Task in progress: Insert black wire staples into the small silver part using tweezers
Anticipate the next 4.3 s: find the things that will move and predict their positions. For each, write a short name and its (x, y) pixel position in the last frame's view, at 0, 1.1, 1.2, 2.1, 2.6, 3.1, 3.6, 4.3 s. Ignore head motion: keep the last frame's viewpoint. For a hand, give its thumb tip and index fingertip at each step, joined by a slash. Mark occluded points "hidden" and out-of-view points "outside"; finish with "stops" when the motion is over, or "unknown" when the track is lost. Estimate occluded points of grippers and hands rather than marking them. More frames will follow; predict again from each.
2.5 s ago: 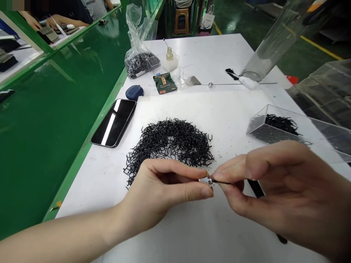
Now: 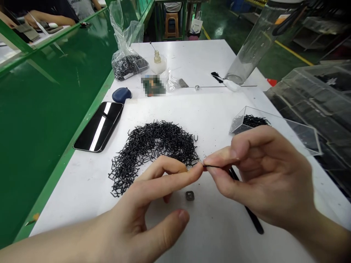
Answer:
black tweezers: (245, 205) (245, 205) (245, 205) (301, 126) (253, 149) (243, 144) (236, 148) (237, 144)
black wire staple: (210, 167) (275, 111) (272, 110) hidden hidden hidden hidden hidden
left hand: (181, 210)/(216, 174) (172, 189)/(201, 191) (173, 192)/(201, 194) (187, 196)/(197, 199) (182, 196)/(194, 200) (182, 196)/(191, 200) (184, 197)/(192, 201) (184, 190)/(189, 197)
right hand: (206, 172)/(236, 165) (279, 112)/(285, 110) (278, 114)/(277, 115) (250, 125)/(219, 143) (204, 162)/(196, 161) (205, 157)/(203, 158) stops

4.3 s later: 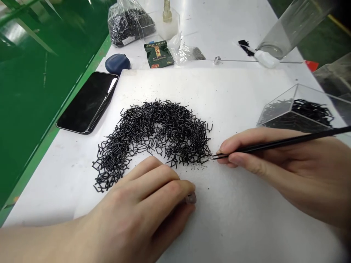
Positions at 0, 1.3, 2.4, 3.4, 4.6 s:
black tweezers: (285, 142) (287, 145) (288, 143) (283, 146) (275, 157)
left hand: (186, 194)/(191, 205) (186, 196)/(196, 201) (184, 194)/(194, 202) (185, 197)/(195, 204) (192, 198)/(192, 200)
right hand: (221, 155)/(219, 156) (219, 157)/(219, 162) (220, 158)/(216, 158) (219, 159)/(220, 160) (223, 180)/(219, 170)

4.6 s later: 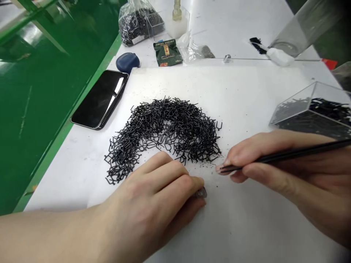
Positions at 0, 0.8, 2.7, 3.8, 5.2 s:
black tweezers: (291, 154) (275, 180) hidden (289, 155) (286, 155)
right hand: (233, 177)/(229, 167) (221, 194)/(216, 196) unknown

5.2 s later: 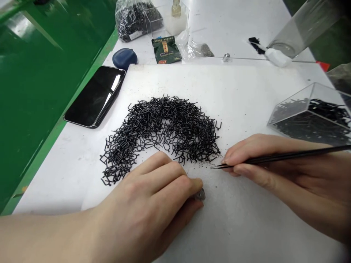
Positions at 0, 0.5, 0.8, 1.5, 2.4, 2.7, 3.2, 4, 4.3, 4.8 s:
black tweezers: (285, 156) (282, 158) (283, 158) (278, 174) (279, 176) (277, 175) (298, 144) (288, 150) (291, 149) (287, 150)
right hand: (228, 170)/(222, 166) (227, 168)/(224, 167) (226, 167)/(222, 170) (220, 196)/(215, 194) (219, 199)/(214, 196) (220, 199)/(216, 197) (239, 159)/(237, 157) (229, 164)/(226, 168) (230, 163)/(227, 169) (232, 166)/(230, 163)

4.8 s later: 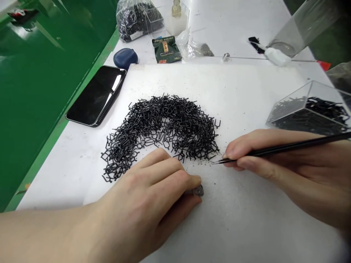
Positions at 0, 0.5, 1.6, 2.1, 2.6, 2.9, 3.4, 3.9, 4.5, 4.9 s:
small silver metal block: (199, 191) (198, 190) (198, 191) (201, 191) (201, 186) (201, 184) (199, 186) (198, 191) (197, 184) (194, 173)
black tweezers: (285, 147) (276, 184) (267, 187) (278, 210) (295, 244) stops
black wire staple: hidden hidden hidden hidden hidden hidden hidden (227, 100) (237, 163) (233, 162)
left hand: (195, 188)/(199, 194) (196, 189)/(196, 199) (197, 185)/(195, 198) (198, 192)/(195, 198) (197, 192)/(196, 190) (202, 196)/(195, 186) (197, 190)/(196, 189) (195, 198)/(198, 197) (204, 208)/(217, 186) (209, 203)/(217, 167)
right hand: (230, 162)/(229, 160) (222, 199)/(216, 201) (223, 204)/(215, 201) unknown

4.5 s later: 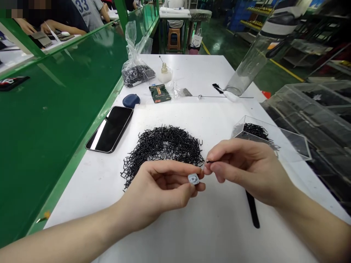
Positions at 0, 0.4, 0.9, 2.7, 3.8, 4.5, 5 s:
small silver metal block: (194, 179) (191, 173) (192, 172) (195, 173) (195, 179) (195, 176) (190, 168)
black wire staple: (210, 162) (209, 163) (204, 164) (207, 174) (206, 181) (208, 176) (219, 162)
left hand: (200, 195)/(203, 176) (202, 190)/(201, 166) (199, 181)/(194, 169) (211, 194)/(196, 169) (213, 199)/(199, 174) (214, 197)/(198, 173) (206, 179)/(198, 158)
right hand: (203, 169)/(210, 164) (206, 167)/(206, 157) (206, 169)/(205, 169) (215, 172)/(211, 171) (213, 178)/(220, 193) (213, 177)/(223, 185) (214, 164)/(236, 168)

